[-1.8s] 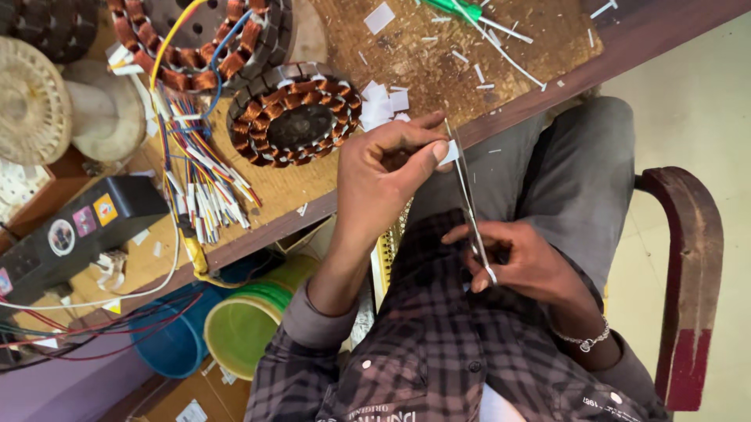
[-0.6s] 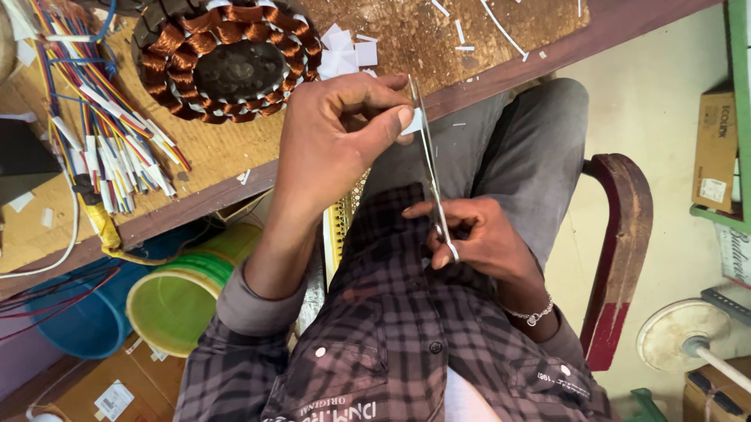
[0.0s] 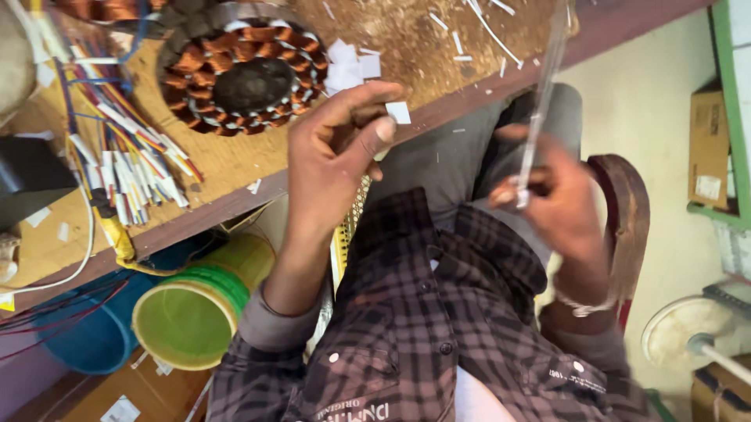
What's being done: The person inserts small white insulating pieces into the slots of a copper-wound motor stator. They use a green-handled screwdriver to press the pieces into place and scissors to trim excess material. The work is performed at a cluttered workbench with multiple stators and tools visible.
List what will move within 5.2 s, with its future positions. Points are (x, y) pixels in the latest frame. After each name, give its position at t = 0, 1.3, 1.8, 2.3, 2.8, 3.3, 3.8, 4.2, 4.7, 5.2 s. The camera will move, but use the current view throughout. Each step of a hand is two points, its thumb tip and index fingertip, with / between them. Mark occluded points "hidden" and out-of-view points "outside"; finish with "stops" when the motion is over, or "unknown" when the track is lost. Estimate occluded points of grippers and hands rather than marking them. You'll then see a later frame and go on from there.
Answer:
steel scissors: (541, 105) outside stops
small white insulating paper piece: (398, 113) (408, 144) (386, 129) (395, 124) (398, 128) (409, 131) (441, 129) (430, 128) (414, 151) (414, 147)
left hand: (390, 123)/(389, 93) (395, 147)/(400, 136) (379, 131)/(383, 126) (381, 124)/(382, 112) (392, 138)/(394, 133) (396, 139)/(394, 126) (427, 142)/(428, 123) (419, 139)/(411, 128) (405, 154)/(408, 150) (402, 154)/(398, 147)
right hand: (496, 193)/(511, 143) (409, 149)/(414, 132) (392, 132)/(397, 113) (404, 114)/(404, 107) (406, 132)/(409, 126) (417, 124)/(420, 108) (442, 122)/(451, 105) (439, 126)/(439, 103) (421, 161)/(429, 147) (427, 146)/(426, 127)

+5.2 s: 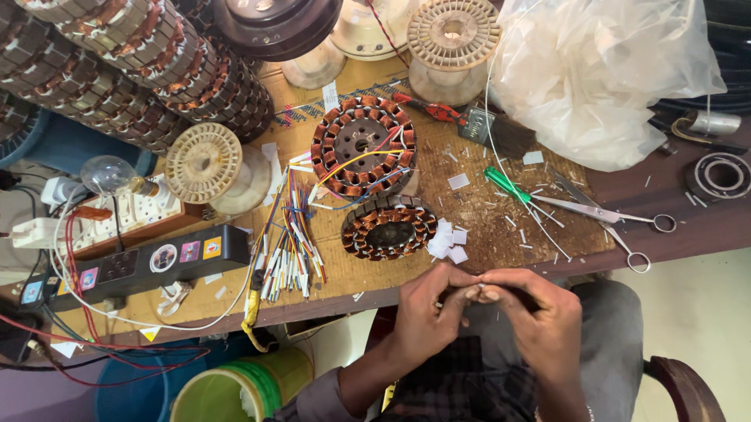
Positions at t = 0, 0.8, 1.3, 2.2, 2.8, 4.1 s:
small white insulating paper piece: (480, 285) (509, 278) (497, 292) (479, 298) (420, 233) (421, 247)
small copper-wound stator: (388, 229) (388, 229) (388, 229) (388, 229) (405, 226) (407, 245)
left hand: (472, 287)/(471, 281) (471, 275)/(468, 275) (483, 304)/(483, 276) (444, 290)/(439, 275) (400, 246)/(383, 217) (416, 256)/(414, 224)
right hand: (488, 288)/(490, 276) (513, 270)/(517, 265) (505, 291)/(506, 284) (482, 291)/(485, 282) (428, 228)/(433, 221) (431, 247)/(429, 240)

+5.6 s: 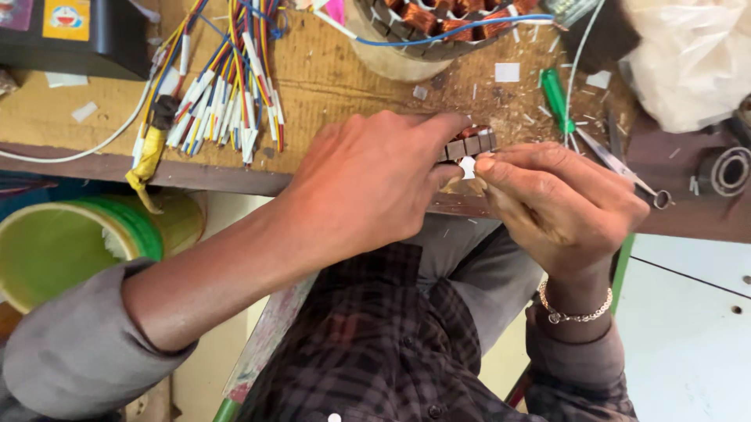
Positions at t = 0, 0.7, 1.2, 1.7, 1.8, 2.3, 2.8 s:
small white insulating paper piece: (468, 166) (480, 158) (484, 154) (487, 158) (486, 159) (494, 163) hidden
small copper-wound stator: (455, 145) (485, 135) (492, 132) (495, 138) (496, 138) hidden hidden
right hand: (481, 163)/(490, 159) (492, 159)/(490, 158) (491, 156)/(489, 154) (499, 169)/(496, 163) (491, 164)/(493, 159) (506, 170)/(507, 169) (494, 164)/(496, 167)

